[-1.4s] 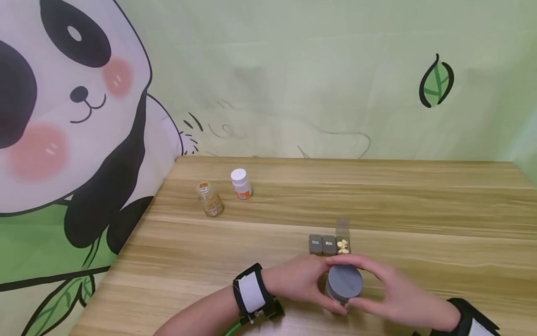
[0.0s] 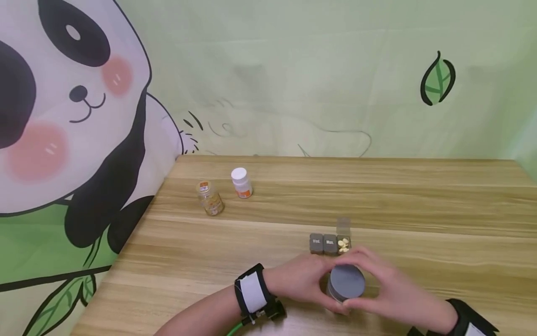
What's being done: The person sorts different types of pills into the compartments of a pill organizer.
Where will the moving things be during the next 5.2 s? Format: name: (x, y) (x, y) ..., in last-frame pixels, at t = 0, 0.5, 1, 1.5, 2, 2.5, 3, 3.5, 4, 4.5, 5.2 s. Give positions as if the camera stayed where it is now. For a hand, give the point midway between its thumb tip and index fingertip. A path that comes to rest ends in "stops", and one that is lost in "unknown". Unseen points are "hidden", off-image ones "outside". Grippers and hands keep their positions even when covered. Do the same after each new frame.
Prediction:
left hand: (340, 285) (341, 279) (338, 286) (340, 283) (341, 283) (339, 283) (343, 282) (342, 282) (344, 285) (344, 281) (321, 272)
right hand: (328, 275) (323, 270) (329, 272) (315, 267) (330, 273) (318, 267) (331, 266) (322, 268) (328, 272) (322, 273) (331, 273)

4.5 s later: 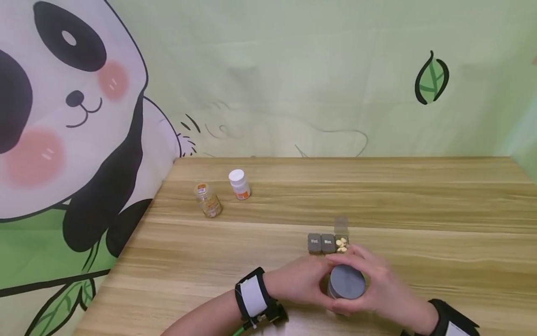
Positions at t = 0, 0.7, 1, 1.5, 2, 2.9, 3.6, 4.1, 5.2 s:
large pill jar with orange and white label: (340, 295) (344, 291) (354, 286) (393, 247) (415, 210) (414, 204) stops
gray jar lid: (347, 282) (349, 280) (358, 276) (401, 234) (423, 196) (423, 189) stops
left hand: (343, 280) (319, 272) (317, 261) (313, 257) (313, 257) (320, 234) (314, 238) (315, 238) (311, 241)
right hand: (320, 273) (330, 273) (338, 270) (379, 234) (399, 200) (331, 214) (329, 226) (330, 247) (318, 244)

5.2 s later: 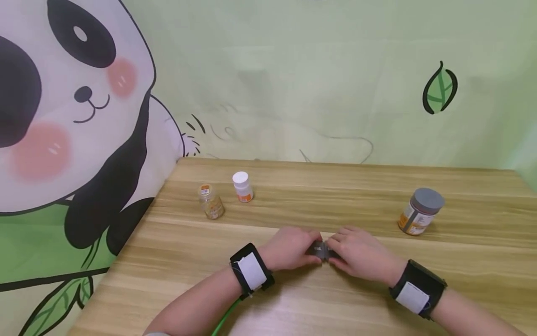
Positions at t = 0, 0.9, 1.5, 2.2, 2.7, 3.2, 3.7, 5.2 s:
small white pill bottle: (244, 190) (244, 190) (244, 190) (244, 190) (244, 191) (245, 193) (263, 222) (339, 296)
white bottle cap: (240, 177) (240, 177) (240, 177) (240, 177) (241, 178) (242, 182) (260, 212) (343, 287)
left hand: (313, 247) (313, 246) (313, 245) (257, 177) (243, 175) (246, 184) (263, 216) (336, 284)
right hand: (320, 250) (323, 242) (321, 220) (351, 234) (354, 235) (355, 236) (357, 243) (328, 280)

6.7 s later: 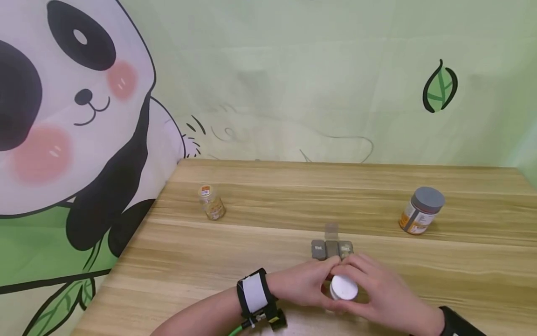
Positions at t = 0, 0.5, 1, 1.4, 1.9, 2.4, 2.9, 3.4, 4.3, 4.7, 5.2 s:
small white pill bottle: (340, 297) (340, 294) (343, 293) (343, 293) (343, 293) (343, 293) (343, 293) (342, 293) (348, 282) (362, 250) (359, 239)
white bottle cap: (344, 287) (350, 282) (375, 257) (390, 257) (388, 271) (388, 275) stops
left hand: (337, 282) (338, 281) (334, 285) (335, 286) (335, 286) (335, 285) (331, 277) (315, 241) (313, 245) stops
right hand: (323, 279) (329, 273) (356, 250) (369, 251) (373, 266) (371, 267) (358, 268) (329, 279) (333, 273) (348, 241) (344, 233)

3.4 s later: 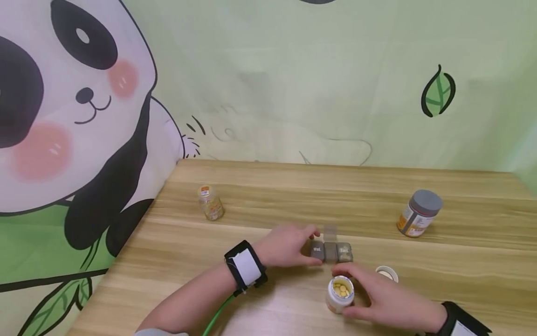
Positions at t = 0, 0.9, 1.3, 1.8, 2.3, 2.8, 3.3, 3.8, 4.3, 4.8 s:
small white pill bottle: (340, 295) (346, 284) (360, 252) (358, 241) (351, 246) (352, 245) (350, 246) stops
right hand: (328, 281) (331, 275) (346, 243) (343, 235) (337, 239) (337, 238) (336, 238) stops

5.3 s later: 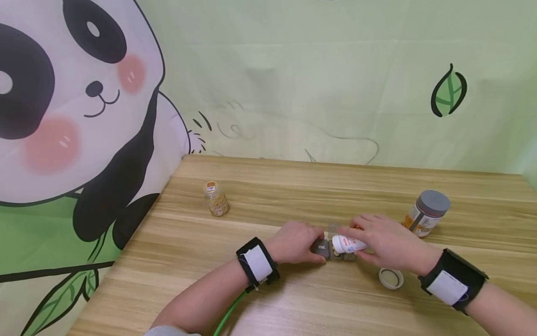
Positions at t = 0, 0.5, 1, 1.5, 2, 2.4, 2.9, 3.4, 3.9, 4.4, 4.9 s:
small white pill bottle: (351, 244) (350, 242) (357, 243) (367, 240) (362, 271) (349, 293) stops
white bottle cap: (391, 276) (391, 276) (391, 276) (391, 276) (391, 276) (391, 276) (391, 276) (391, 276) (390, 278) (389, 266) (359, 277)
left hand: (315, 245) (315, 245) (315, 245) (315, 246) (315, 245) (315, 245) (315, 241) (333, 271) (344, 287) stops
right hand: (338, 236) (339, 235) (344, 236) (352, 235) (348, 262) (335, 284) (338, 284) (366, 266) (368, 270) (370, 260) (350, 273)

